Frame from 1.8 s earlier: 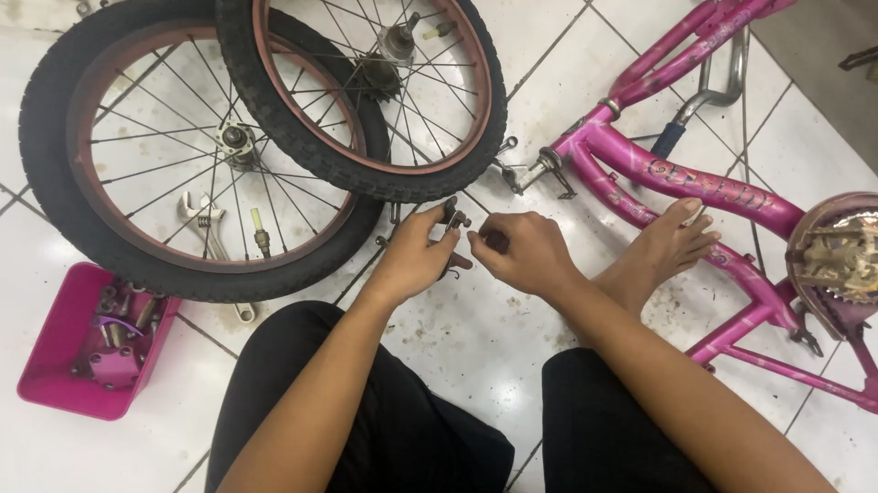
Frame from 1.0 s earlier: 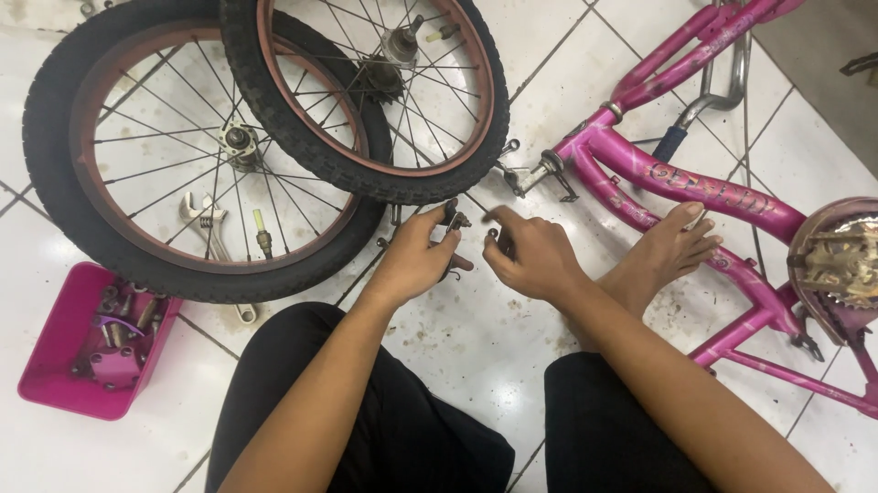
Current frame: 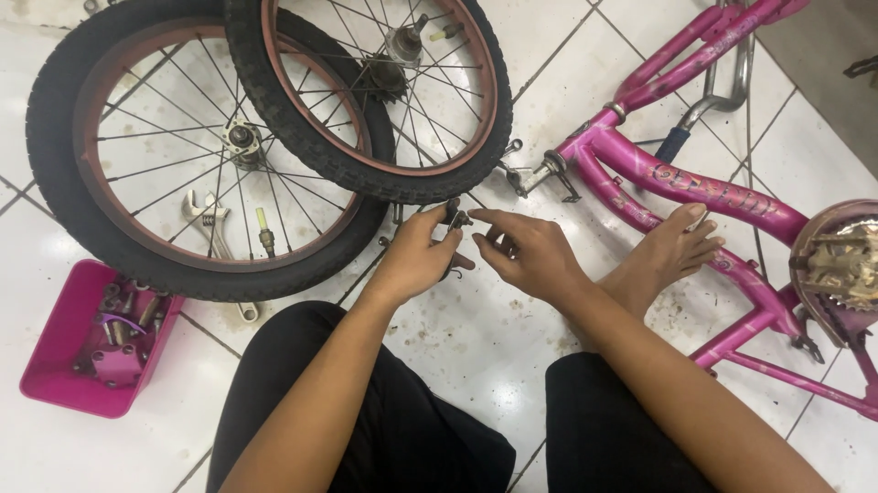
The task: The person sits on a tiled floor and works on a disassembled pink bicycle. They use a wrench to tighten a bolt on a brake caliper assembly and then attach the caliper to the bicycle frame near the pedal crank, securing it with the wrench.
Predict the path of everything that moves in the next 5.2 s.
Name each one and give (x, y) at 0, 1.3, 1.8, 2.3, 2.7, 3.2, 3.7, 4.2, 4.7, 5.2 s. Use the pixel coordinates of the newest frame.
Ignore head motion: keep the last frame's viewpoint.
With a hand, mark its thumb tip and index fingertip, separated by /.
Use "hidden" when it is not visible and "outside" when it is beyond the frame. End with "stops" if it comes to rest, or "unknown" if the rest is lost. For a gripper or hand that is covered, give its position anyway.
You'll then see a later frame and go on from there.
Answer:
black brake pad: (453, 211) (459, 214) (460, 215) (464, 215) (460, 213) (459, 214) (463, 213) (468, 211) stops
black brake pad: (505, 246) (487, 237) hidden hidden hidden hidden hidden hidden hidden hidden
left hand: (458, 235)/(462, 209) (466, 238)/(476, 217) (468, 240)/(481, 219) (470, 246)/(484, 230) (465, 242)/(478, 214) (467, 239)/(472, 207) (463, 236)/(481, 209) (465, 237)/(484, 212) (467, 243)/(486, 221) (469, 240)/(487, 220)
right hand: (483, 240)/(474, 214) (466, 232)/(475, 228) (465, 232)/(476, 231) (470, 232)/(479, 231) (469, 234)/(477, 227) (475, 234)/(483, 216) (473, 226)/(479, 217) (469, 232)/(489, 225) (486, 239)/(489, 231) (476, 230)/(484, 230)

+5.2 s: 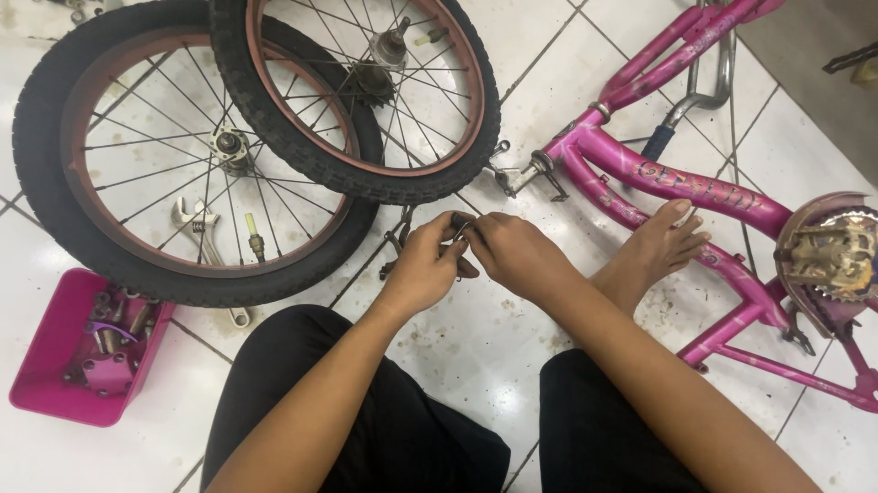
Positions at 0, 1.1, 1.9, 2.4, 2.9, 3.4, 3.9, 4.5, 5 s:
left hand: (461, 244)/(479, 224) (457, 241)/(475, 222) (464, 246)/(480, 237) (464, 240)/(481, 220) (467, 227)/(478, 226) (462, 222)/(469, 225) (457, 225)/(465, 227) (461, 232)/(469, 239) (464, 236)/(467, 241)
right hand: (468, 234)/(476, 234) (477, 233)/(477, 225) (472, 240)/(489, 238) (472, 227)/(484, 247) (476, 243)/(491, 240) (470, 241)/(484, 234) (471, 230)/(475, 240) (478, 241)/(481, 236) (487, 243)/(487, 236)

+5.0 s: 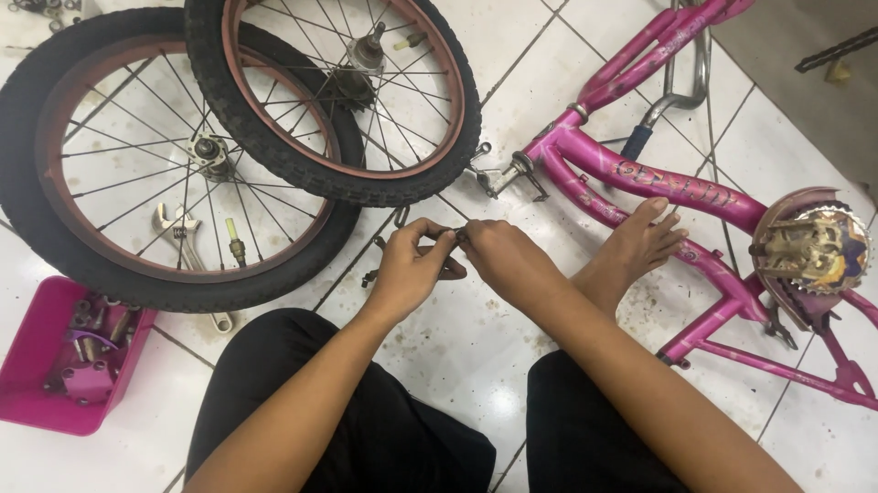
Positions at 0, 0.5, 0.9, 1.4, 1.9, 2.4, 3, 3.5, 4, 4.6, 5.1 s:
left hand: (450, 239)/(453, 243) (445, 233)/(450, 236) (448, 237)/(452, 239) (444, 234)/(448, 235) (443, 232)/(448, 233) (447, 232)/(451, 233) (444, 228)/(447, 228) stops
right hand: (473, 245)/(474, 238) (459, 240)/(467, 242) (464, 243)/(475, 239) (469, 245)/(482, 249) (467, 234)/(488, 250) (464, 231)/(481, 245) (461, 234)/(465, 247) (463, 232)/(468, 243) (456, 239)/(469, 237) (464, 246)/(466, 234) (491, 256)/(491, 241)

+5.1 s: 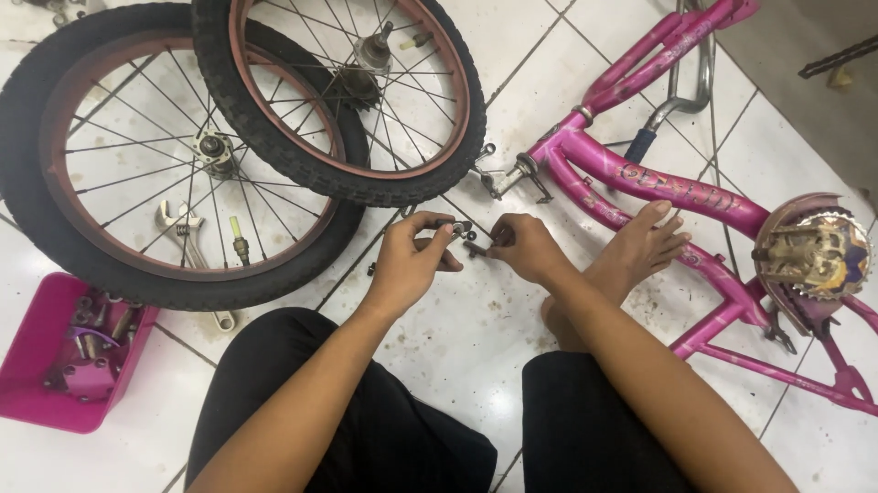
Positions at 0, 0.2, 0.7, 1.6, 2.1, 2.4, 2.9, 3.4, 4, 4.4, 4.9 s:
metal brake caliper: (434, 245) (433, 244) (433, 245) (436, 249) (444, 256) (438, 279) (444, 265) (456, 254) (469, 251) stops
black brake pad: (460, 226) (458, 225) (452, 222) (503, 219) (498, 220) hidden hidden hidden hidden hidden hidden
left hand: (449, 227)/(453, 223) (448, 225)/(453, 221) (453, 229)/(447, 211) (451, 243)/(461, 230) (469, 268)/(475, 250) (459, 243)/(466, 223) (436, 210)/(441, 184) (440, 210)/(433, 174) (438, 274)/(467, 242) (448, 258)/(461, 247) (452, 259)/(463, 246)
right hand: (494, 253)/(494, 238) (498, 246)/(495, 235) (471, 232)/(466, 218) (517, 220)/(518, 217) (511, 223)/(511, 217) (482, 208)/(453, 223) (469, 229)/(464, 213) (474, 223)/(473, 209) (485, 214)/(488, 207) stops

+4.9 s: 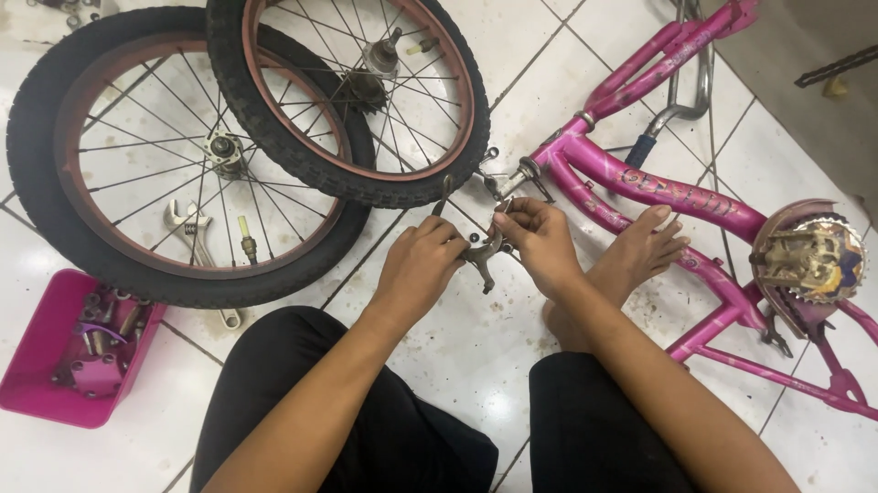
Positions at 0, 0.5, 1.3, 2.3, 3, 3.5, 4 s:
metal brake caliper: (476, 253) (475, 252) (480, 249) (477, 251) (487, 257) (490, 260) (464, 228)
left hand: (456, 261)/(467, 248) (453, 264)/(458, 243) (433, 228)/(447, 229) (467, 271)/(457, 239) (486, 259)/(474, 253) (490, 270)/(476, 255) (439, 213)/(466, 225)
right hand: (495, 217)/(496, 211) (491, 219)/(495, 211) (504, 209)/(500, 202) (490, 216)/(492, 211) (491, 208)/(489, 203) (492, 209)/(487, 208) (524, 189)/(528, 177)

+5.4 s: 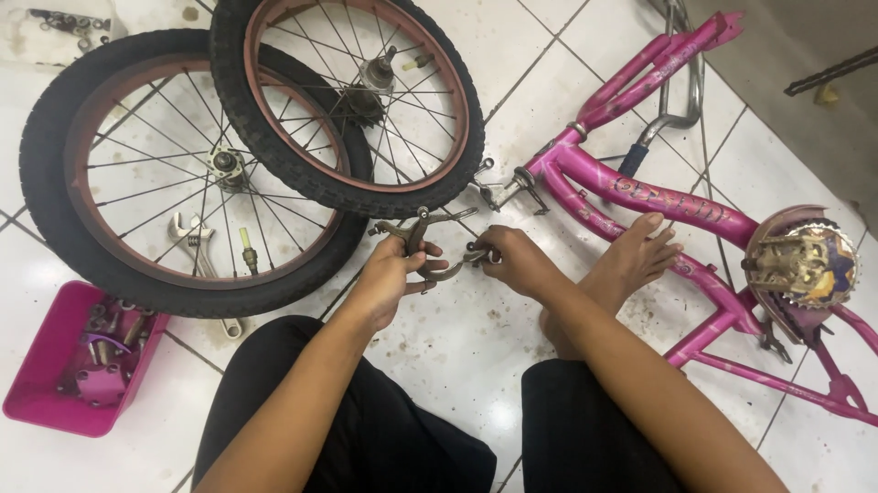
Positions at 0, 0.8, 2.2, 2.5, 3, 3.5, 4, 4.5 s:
metal brake caliper: (425, 246) (429, 249) (449, 260) (458, 253) (447, 272) (446, 281) (443, 278) (436, 268)
black brake pad: (479, 251) (501, 221) hidden hidden hidden hidden hidden (448, 231)
left hand: (420, 253)/(424, 249) (427, 263)/(425, 249) (454, 248)/(458, 245) (454, 250)/(465, 258) (439, 236)/(450, 254) (465, 243)/(457, 250) (454, 240)/(455, 248) (450, 240)/(452, 238)
right hand: (486, 265)/(475, 247) (498, 233)/(493, 204) (470, 253)/(469, 246) (470, 254)/(467, 223) (476, 248)/(480, 197) (467, 253)/(473, 226) (460, 253)/(471, 212) (458, 254)/(466, 232)

